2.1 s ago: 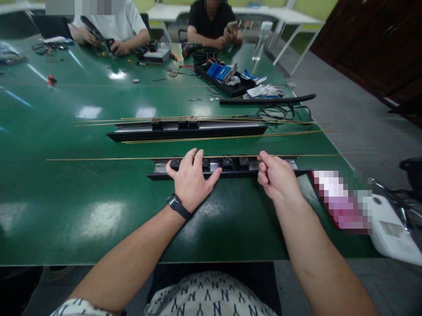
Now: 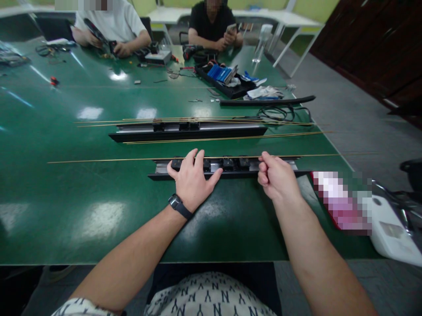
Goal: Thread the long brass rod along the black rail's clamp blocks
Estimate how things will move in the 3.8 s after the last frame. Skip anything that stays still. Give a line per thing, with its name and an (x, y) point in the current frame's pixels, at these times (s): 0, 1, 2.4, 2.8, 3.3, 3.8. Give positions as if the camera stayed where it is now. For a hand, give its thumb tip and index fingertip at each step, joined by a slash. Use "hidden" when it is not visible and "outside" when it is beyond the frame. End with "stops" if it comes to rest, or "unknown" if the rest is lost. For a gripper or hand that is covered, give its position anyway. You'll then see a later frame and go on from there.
left hand: (218, 168)/(205, 151) (218, 168)/(205, 151) (217, 168)/(206, 151) (227, 174)/(229, 164) (231, 181)/(233, 164) (232, 182)/(233, 163)

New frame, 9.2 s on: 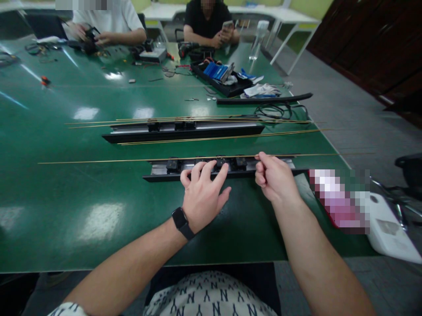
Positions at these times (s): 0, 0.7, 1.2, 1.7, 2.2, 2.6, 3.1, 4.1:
left hand: (227, 186)/(228, 166) (224, 185)/(222, 164) (225, 186)/(221, 165) (224, 187)/(218, 162) (224, 189)/(218, 161) (223, 188)/(218, 163) (225, 190)/(220, 160) (225, 190)/(228, 162)

